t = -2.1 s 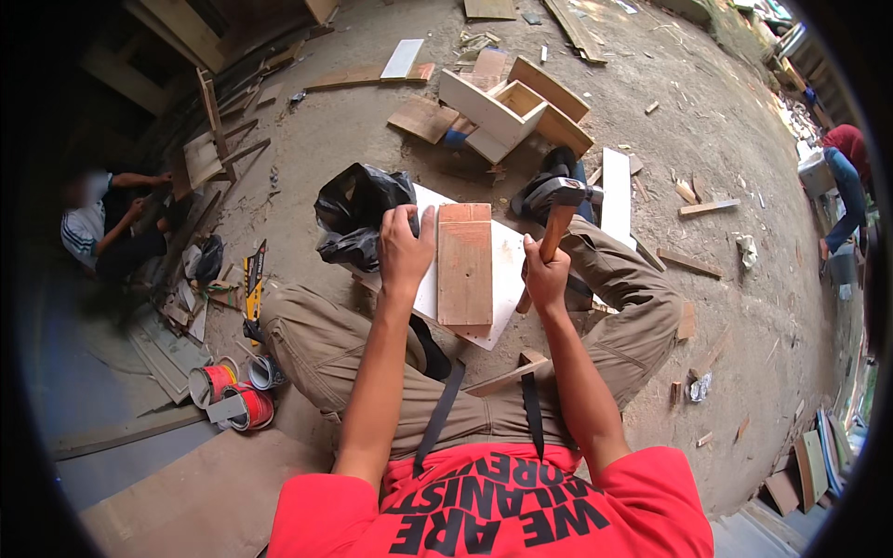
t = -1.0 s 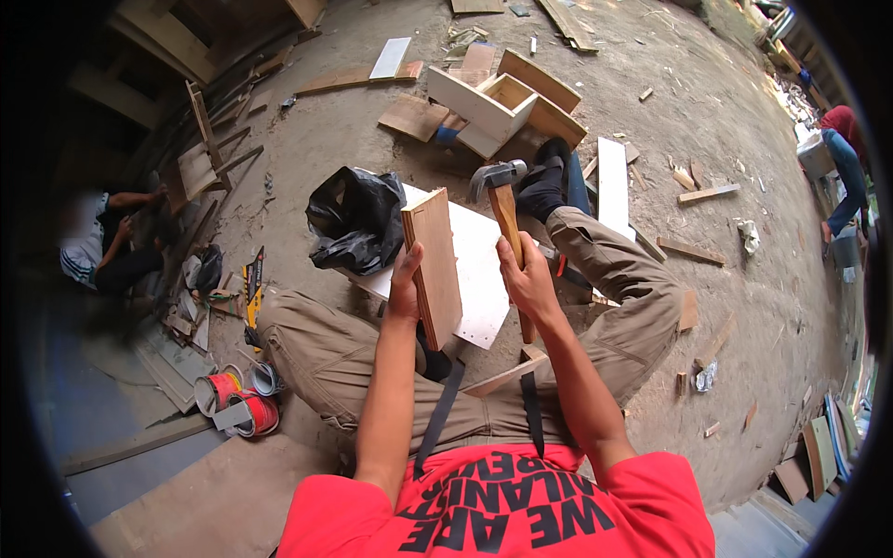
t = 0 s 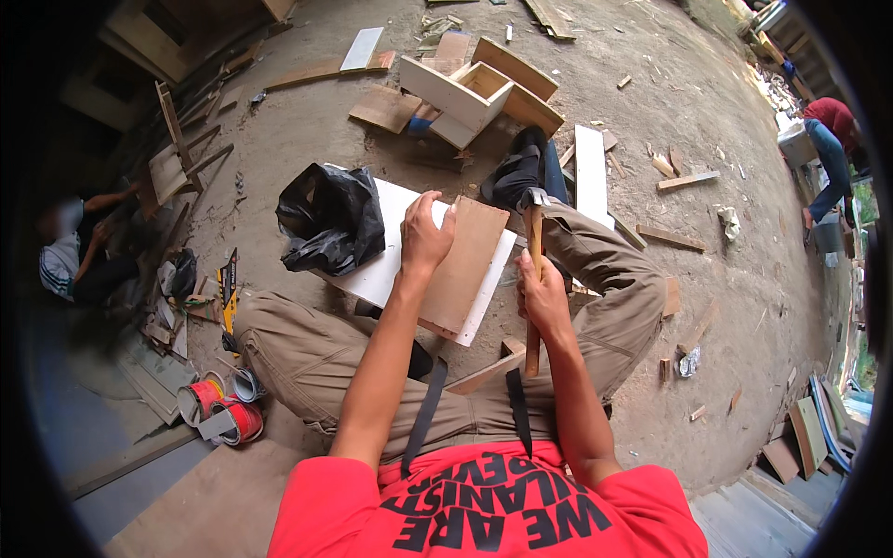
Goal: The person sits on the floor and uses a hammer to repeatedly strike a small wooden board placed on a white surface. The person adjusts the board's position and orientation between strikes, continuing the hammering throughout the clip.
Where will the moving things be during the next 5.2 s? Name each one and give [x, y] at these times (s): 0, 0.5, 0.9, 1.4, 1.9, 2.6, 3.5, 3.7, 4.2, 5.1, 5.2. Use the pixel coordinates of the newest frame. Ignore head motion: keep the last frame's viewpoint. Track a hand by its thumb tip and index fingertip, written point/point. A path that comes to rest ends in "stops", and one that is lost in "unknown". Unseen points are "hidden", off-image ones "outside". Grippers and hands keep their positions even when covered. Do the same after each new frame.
claw hammer with wooden handle: [534, 251] [508, 233] [493, 230] [494, 202] [502, 182] [508, 213] [545, 159] [506, 227] [514, 225] [537, 179] [545, 150]
left hand: [451, 208]/[436, 193] [455, 254]/[433, 229] [458, 254]/[436, 227] [462, 254]/[439, 227] [463, 253]/[440, 227] [463, 250]/[439, 224] [464, 254]/[441, 228] stops
right hand: [525, 253]/[519, 268] [500, 254]/[501, 243] [494, 245]/[502, 225] [491, 229]/[498, 202] [503, 220]/[507, 188] [511, 249]/[521, 216] [535, 222]/[548, 188] [511, 269]/[519, 240] [508, 265]/[523, 233] [528, 254]/[535, 225] [532, 229]/[537, 203]

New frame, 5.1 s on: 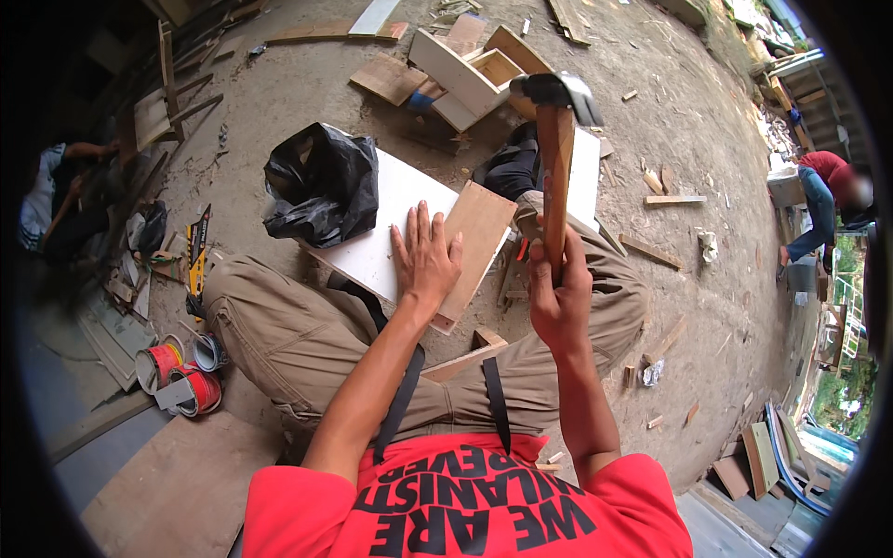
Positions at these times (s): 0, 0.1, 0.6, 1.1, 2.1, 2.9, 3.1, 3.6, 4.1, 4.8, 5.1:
claw hammer with wooden handle: [555, 177] [569, 150] [587, 158] [559, 146] [561, 207] [535, 217] [518, 231] [510, 229] [508, 234] [514, 284] [525, 274]
narrow reddish plywood board: [467, 254] [467, 254] [467, 254] [467, 254] [467, 254] [467, 254] [467, 254] [467, 254] [467, 254] [414, 222] [394, 248]
right hand: [534, 250]/[544, 222] [543, 226]/[550, 201] [574, 196]/[570, 186] [569, 178]/[551, 183] [544, 257]/[542, 247] [523, 267]/[528, 258] [518, 275]/[523, 269] [520, 268]/[525, 263] [511, 274]/[516, 270] [548, 317]/[532, 314] [578, 299]/[553, 304]

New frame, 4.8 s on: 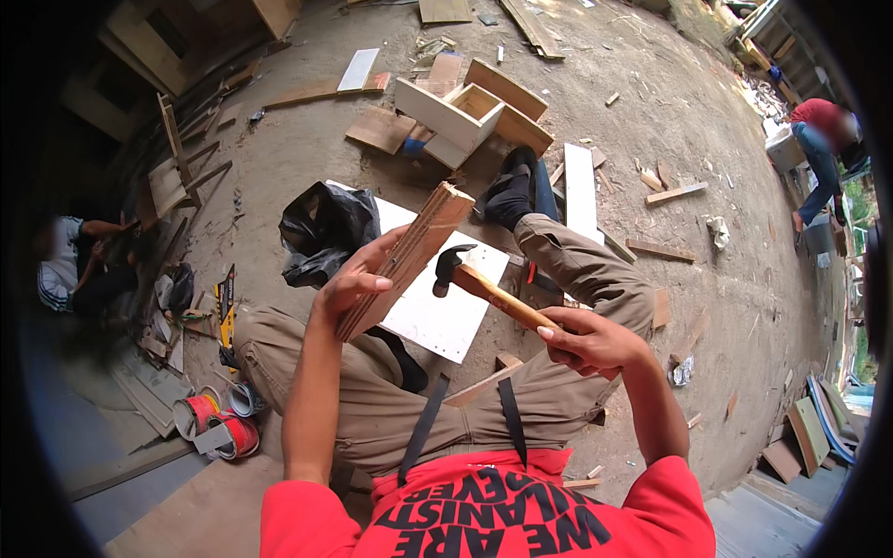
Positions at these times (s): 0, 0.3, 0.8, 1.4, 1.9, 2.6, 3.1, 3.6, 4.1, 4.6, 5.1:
claw hammer with wooden handle: [508, 303] [512, 291] [511, 277] [486, 258] [464, 278] [447, 285] [479, 269] [516, 257] [515, 258] [519, 264] [530, 259]
narrow reddish plywood board: [406, 261] [389, 286] [417, 252] [421, 272] [414, 273] [414, 273] [414, 273] [419, 273] [438, 258] [429, 242] [429, 201]
left hand: [385, 291]/[420, 232] [364, 324]/[409, 251] [390, 297]/[410, 263] [401, 257]/[419, 266] [399, 242]/[410, 239] [400, 259]/[405, 264] [312, 227]/[312, 233] [425, 273]/[379, 257] [426, 287]/[420, 256] [406, 245]/[439, 242] [436, 177]/[411, 186]
right hand: [543, 329]/[532, 328] [564, 305]/[546, 315] [561, 305]/[543, 316] [505, 314]/[502, 294] [493, 327]/[495, 297] [466, 329]/[473, 316] [482, 314]/[490, 314] [498, 296]/[504, 305] [498, 296]/[502, 304] [498, 293]/[503, 303] [505, 289]/[510, 300]

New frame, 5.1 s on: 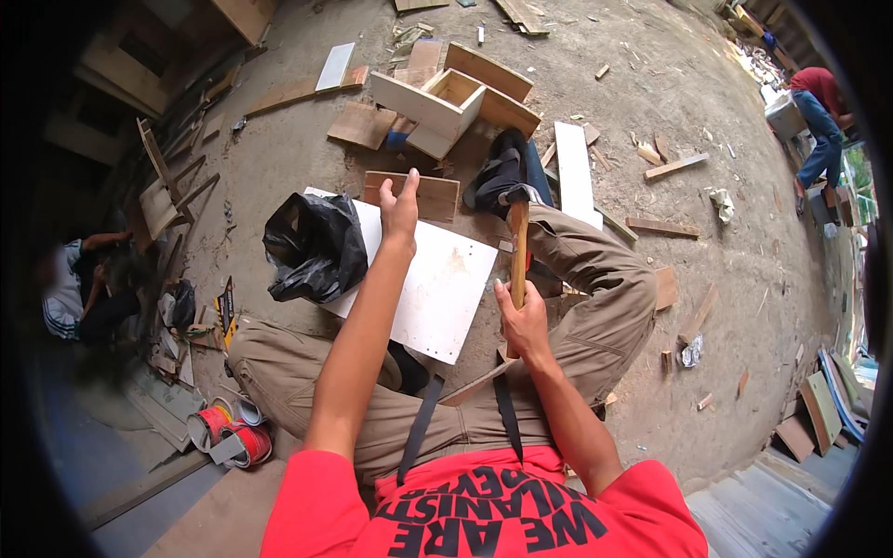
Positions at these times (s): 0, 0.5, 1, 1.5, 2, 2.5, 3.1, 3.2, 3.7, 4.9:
claw hammer with wooden handle: [519, 251] [450, 271] [444, 285] [433, 302] stops
white and wood drawer assembly: [451, 102] [451, 102] [451, 102] [451, 102] [447, 104] [576, 103] [585, 136] stops
wide brown board with nails: hidden hidden [410, 77] [410, 77] [410, 77] [410, 77] [410, 77] [410, 77] [414, 86] [374, 258]
left hand: [413, 173]/[391, 184] [386, 242]/[375, 225] [403, 245]/[398, 235] [388, 240]/[382, 230] [394, 251]/[386, 241] [396, 242]/[386, 233] [387, 242]/[380, 234] [387, 246]/[381, 237] [399, 255]/[388, 245] [324, 246]/[358, 218]
right hand: [495, 285]/[501, 294] [466, 310]/[476, 293] [465, 301]/[471, 287] [478, 175]/[488, 157] [508, 103]/[515, 100] [606, 127]/[616, 135] [473, 147]/[480, 137] [447, 143]/[455, 144] [427, 101]/[433, 110] [459, 229]/[440, 219]

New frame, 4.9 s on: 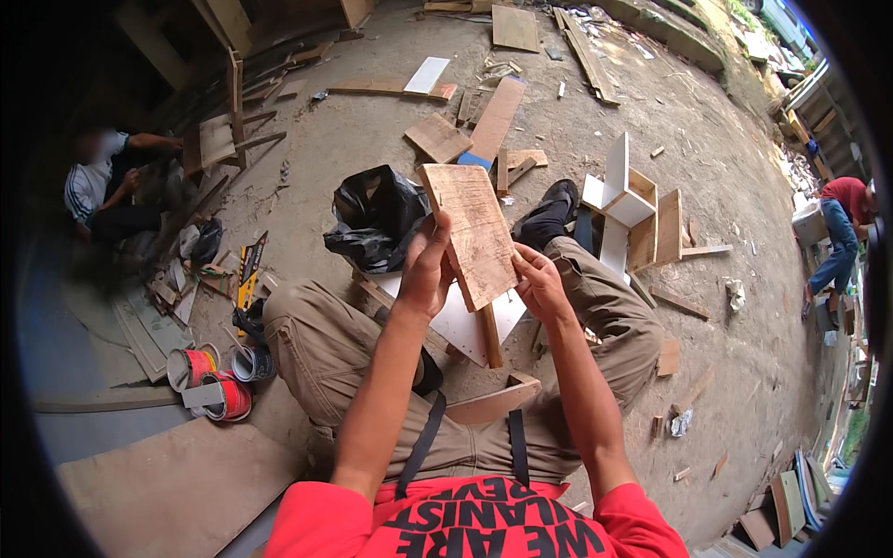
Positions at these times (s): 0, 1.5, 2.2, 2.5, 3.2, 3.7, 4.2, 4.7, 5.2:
claw hammer with wooden handle: [487, 321] [487, 321] [487, 321] [496, 291] [562, 246] [518, 311] [509, 315] [512, 325] [519, 321]
wide brown board with nails: [472, 234] [441, 229] [439, 236] [434, 233] [445, 204] [477, 146] [477, 178] [468, 187] [456, 183]
left hand: [421, 211]/[447, 204] [419, 254]/[443, 242] [428, 257]/[435, 249] [416, 256]/[424, 247] [403, 224]/[416, 208] [416, 132]/[443, 129] [420, 143]/[447, 161] [414, 167]/[445, 172] [388, 179]/[422, 175]
right hand: [525, 245]/[508, 233] [468, 292]/[465, 277] [485, 310]/[511, 294] [494, 314]/[512, 306] [557, 291]/[551, 296] [547, 350]/[547, 355] [540, 354]/[544, 358] [542, 364]/[547, 360] [552, 361]/[556, 354]

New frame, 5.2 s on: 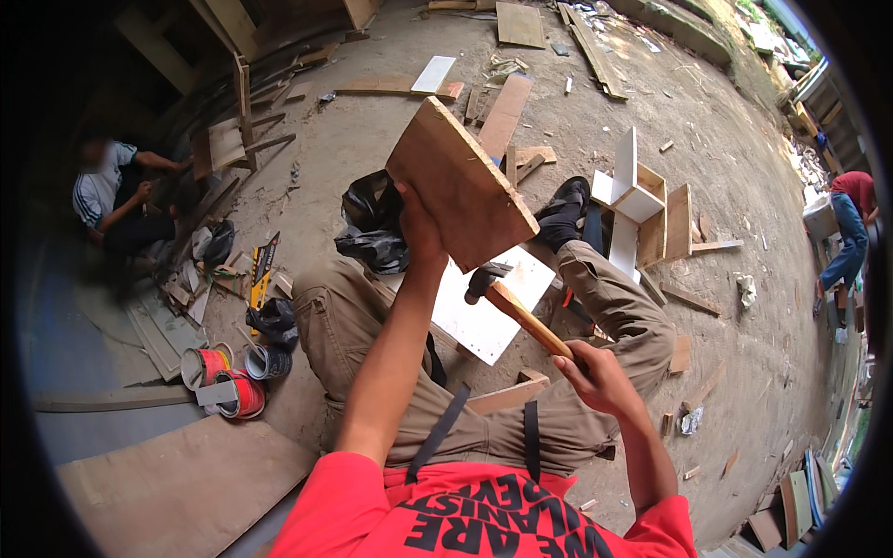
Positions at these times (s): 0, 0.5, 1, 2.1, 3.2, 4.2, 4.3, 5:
claw hammer with wooden handle: [526, 319] [540, 315] [525, 312] [519, 321] [514, 335] [516, 318] [513, 317] [504, 318]
wide brown board with nails: [460, 184] [446, 224] [384, 246] [461, 190] [449, 206] [442, 199] [442, 199] [412, 192]
left hand: [395, 182]/[429, 176] [383, 198]/[431, 179] [386, 204]/[404, 212] [356, 207]/[410, 176] [379, 183]/[425, 161] [367, 184]/[402, 179] [365, 183]/[400, 178] [319, 196]/[353, 181]
right hand: [558, 359]/[563, 352] [556, 342]/[566, 335] [544, 359]/[559, 352] [551, 351]/[539, 354] [534, 374]/[535, 361] [541, 356]/[546, 354] [539, 355]/[543, 354] [510, 352]/[516, 353]

